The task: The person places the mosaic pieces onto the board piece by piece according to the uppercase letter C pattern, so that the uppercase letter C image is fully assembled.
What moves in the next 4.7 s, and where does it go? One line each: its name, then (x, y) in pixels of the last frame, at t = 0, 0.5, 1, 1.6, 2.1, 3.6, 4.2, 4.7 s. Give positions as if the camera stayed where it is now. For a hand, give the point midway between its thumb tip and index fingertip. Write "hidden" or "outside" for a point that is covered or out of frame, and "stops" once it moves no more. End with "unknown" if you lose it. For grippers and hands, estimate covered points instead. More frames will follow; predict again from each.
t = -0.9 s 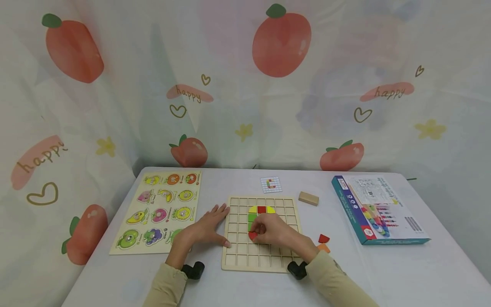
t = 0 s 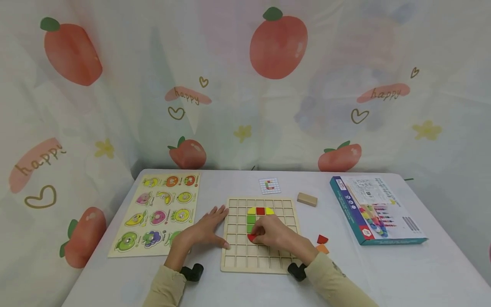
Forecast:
orange square mosaic piece: (322, 249) (322, 249) hidden hidden hidden (315, 249) (294, 241) (280, 239)
right hand: (261, 238) (260, 239) (269, 238) (294, 238) (317, 245) (317, 245) (303, 238) (288, 238)

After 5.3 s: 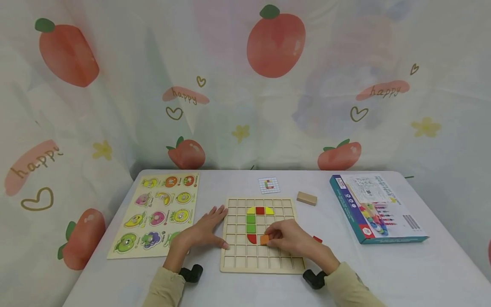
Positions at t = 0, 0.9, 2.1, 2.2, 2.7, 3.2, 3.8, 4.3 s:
red quarter-circle mosaic piece: (317, 240) (317, 240) (317, 240) (317, 240) (316, 242) (310, 240) (293, 235) hidden
right hand: (275, 239) (272, 239) (318, 237) (320, 238) (321, 241) (315, 238) (299, 233) unknown

